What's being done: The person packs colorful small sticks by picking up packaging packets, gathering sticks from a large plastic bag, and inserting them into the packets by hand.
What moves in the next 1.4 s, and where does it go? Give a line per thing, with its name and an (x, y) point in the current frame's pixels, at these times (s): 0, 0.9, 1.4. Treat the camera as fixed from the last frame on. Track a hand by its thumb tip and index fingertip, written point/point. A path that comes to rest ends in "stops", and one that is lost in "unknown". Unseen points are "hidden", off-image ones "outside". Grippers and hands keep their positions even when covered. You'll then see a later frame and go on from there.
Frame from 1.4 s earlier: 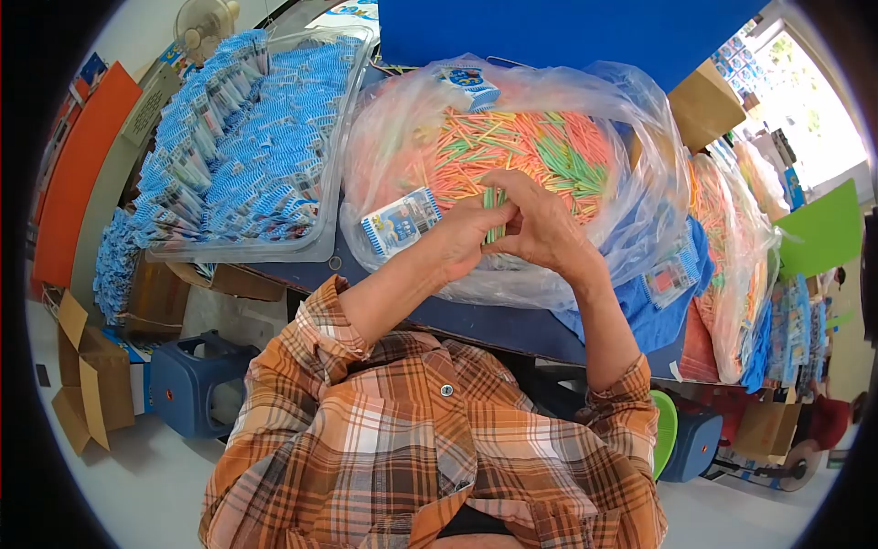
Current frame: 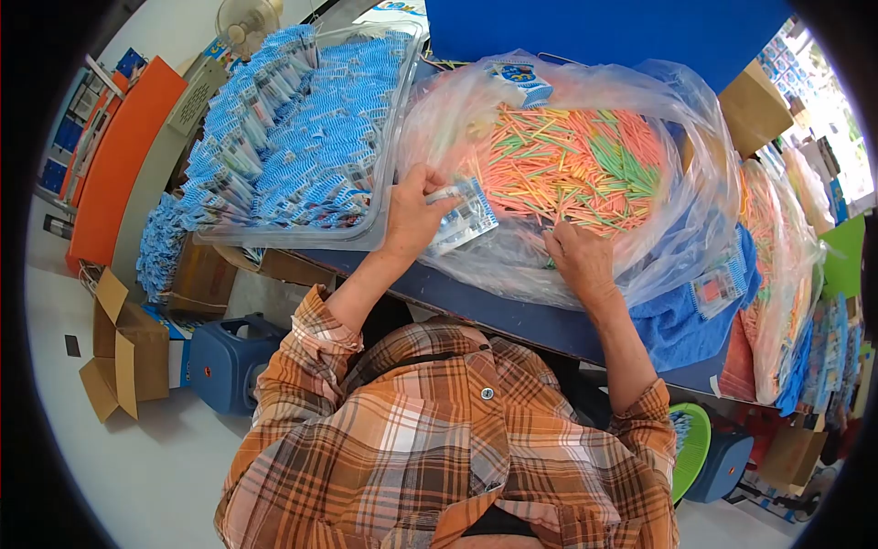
clear packet with blue striped edges: (462, 214) (500, 224) (506, 217)
left hand: (454, 200)/(441, 187) (495, 226)/(499, 212) (500, 224)/(509, 216)
right hand: (548, 237)/(563, 240) (516, 252)/(541, 253) (520, 234)/(535, 235)

